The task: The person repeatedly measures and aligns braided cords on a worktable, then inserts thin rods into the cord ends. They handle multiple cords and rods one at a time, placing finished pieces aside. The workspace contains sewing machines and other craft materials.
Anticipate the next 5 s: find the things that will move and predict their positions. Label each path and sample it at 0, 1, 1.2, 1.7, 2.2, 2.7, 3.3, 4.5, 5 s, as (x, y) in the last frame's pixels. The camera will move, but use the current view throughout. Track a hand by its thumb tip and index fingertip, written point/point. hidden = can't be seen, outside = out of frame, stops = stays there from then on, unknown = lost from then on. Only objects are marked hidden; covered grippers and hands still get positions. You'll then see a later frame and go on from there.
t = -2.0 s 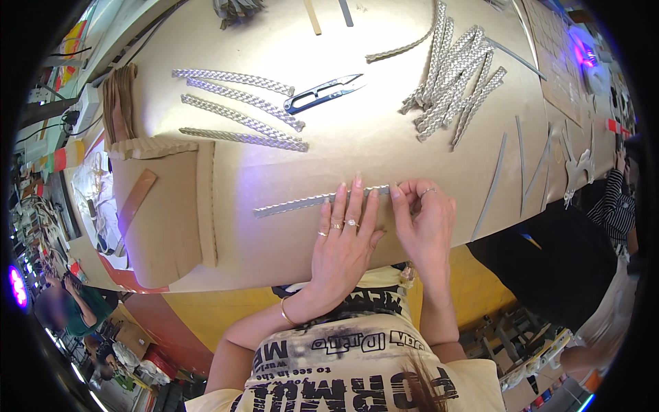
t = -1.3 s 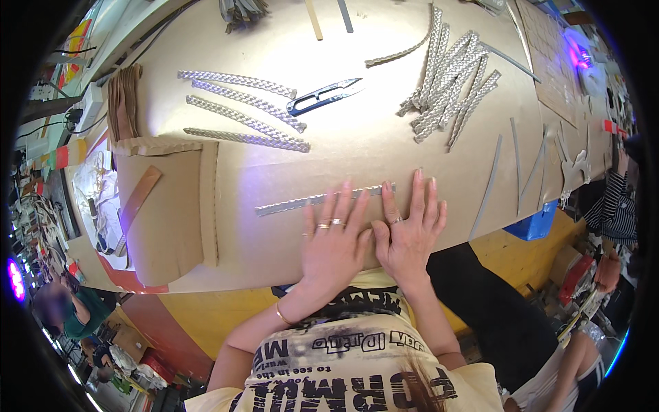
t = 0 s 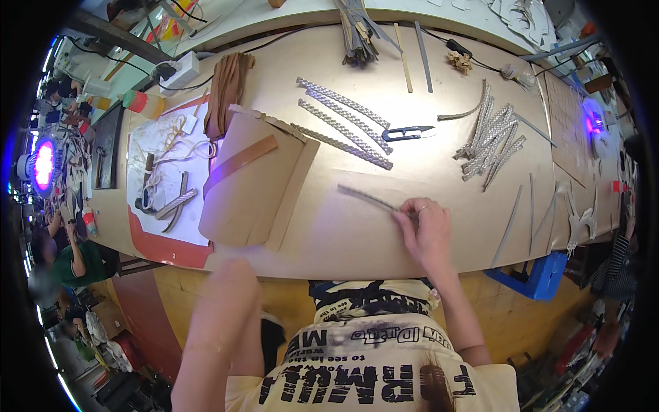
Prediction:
silver braided cord with gray backing: (379, 201) (357, 137) stops
silver braided cord: (473, 110) (468, 113) (480, 101) (415, 199) (407, 197) (423, 217) (424, 212) (424, 214) (427, 219)
thin gray strip: (510, 225) (510, 225) (510, 225) (510, 225) (510, 225) (510, 225) (500, 241) (428, 212) (418, 208)
right hand: (399, 212)/(404, 207) (452, 122)/(454, 114) (473, 102)/(475, 91) (425, 203)/(423, 172) (434, 220)/(431, 201) (498, 208)/(506, 206) (495, 228)/(497, 224) (420, 199)/(418, 207) (404, 192)/(401, 200)

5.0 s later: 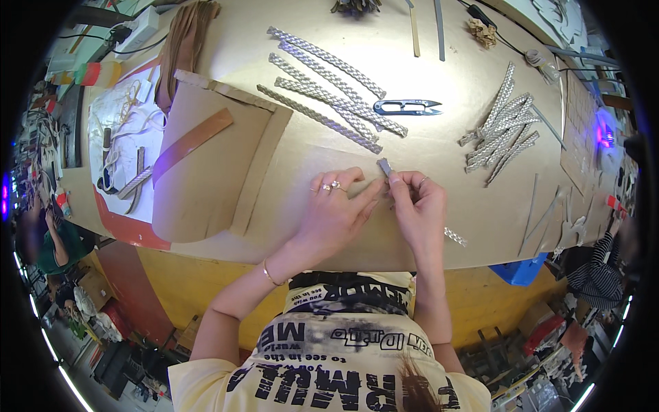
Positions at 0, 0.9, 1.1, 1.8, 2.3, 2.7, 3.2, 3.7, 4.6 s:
thin gray strip: (409, 198) (409, 197) (411, 196) (414, 200) (416, 200) (415, 198) (415, 199) (420, 205) (426, 206)
left hand: (367, 206)/(380, 181) (365, 195)/(382, 165) (367, 194)/(383, 163) (356, 192)/(381, 161) (364, 200)/(389, 174) (362, 199)/(388, 173) (362, 201)/(396, 183) (362, 210)/(398, 187) (366, 206)/(404, 197)
right hand: (394, 175)/(389, 183) (394, 174)/(392, 184) (394, 174)/(392, 183) (404, 190)/(404, 206) (401, 190)/(402, 204) (409, 197)/(408, 211) (409, 195)/(410, 209) (421, 215)/(427, 229) (424, 212)/(425, 224)

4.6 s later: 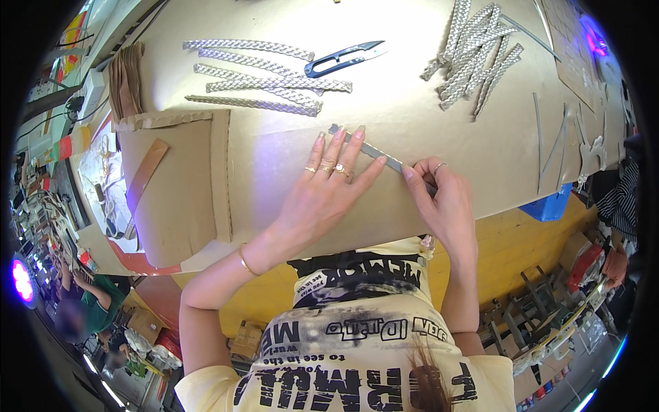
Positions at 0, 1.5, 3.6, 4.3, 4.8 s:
silver braided cord: (391, 162) (378, 153) (373, 160) (374, 154) (374, 150)
thin gray strip: (391, 164) (379, 154) (372, 161) (373, 155) (374, 151)
left hand: (345, 178)/(382, 157) (374, 192)/(374, 153) (388, 191)/(413, 154) (397, 182)/(420, 149) (396, 190)/(381, 144)
right hand: (409, 168)/(416, 181) (406, 175)/(412, 170) (433, 160)/(438, 159) (446, 157)/(453, 153) (430, 169)/(437, 144)

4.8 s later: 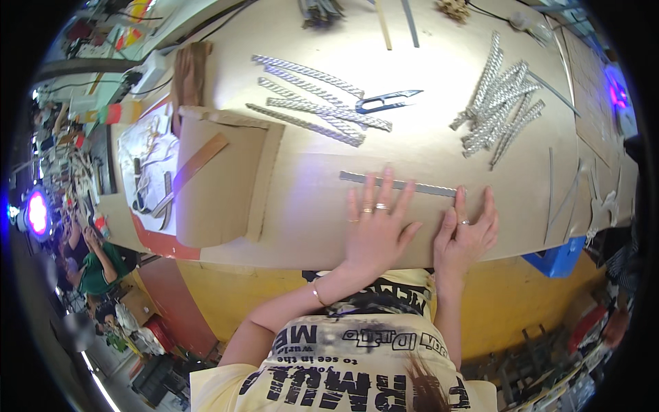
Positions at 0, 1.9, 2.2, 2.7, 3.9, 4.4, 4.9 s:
silver braided cord: (402, 185) (305, 83) stops
silver braided cord: (488, 79) (488, 79) (501, 88) (508, 80) (417, 201) stops
thin gray strip: (550, 187) (550, 187) (550, 187) (550, 187) (550, 187) (550, 186) (546, 205)
left hand: (415, 224)/(409, 180) (390, 232)/(393, 206) (386, 227)/(388, 201) (424, 185)/(434, 155) (371, 206)/(374, 191) unknown
right hand: (448, 210)/(457, 188) (411, 100)/(439, 86) (471, 97)/(490, 94) (510, 128)/(498, 128) (540, 194)/(543, 200) (549, 179)/(552, 180) (550, 194)/(542, 189)

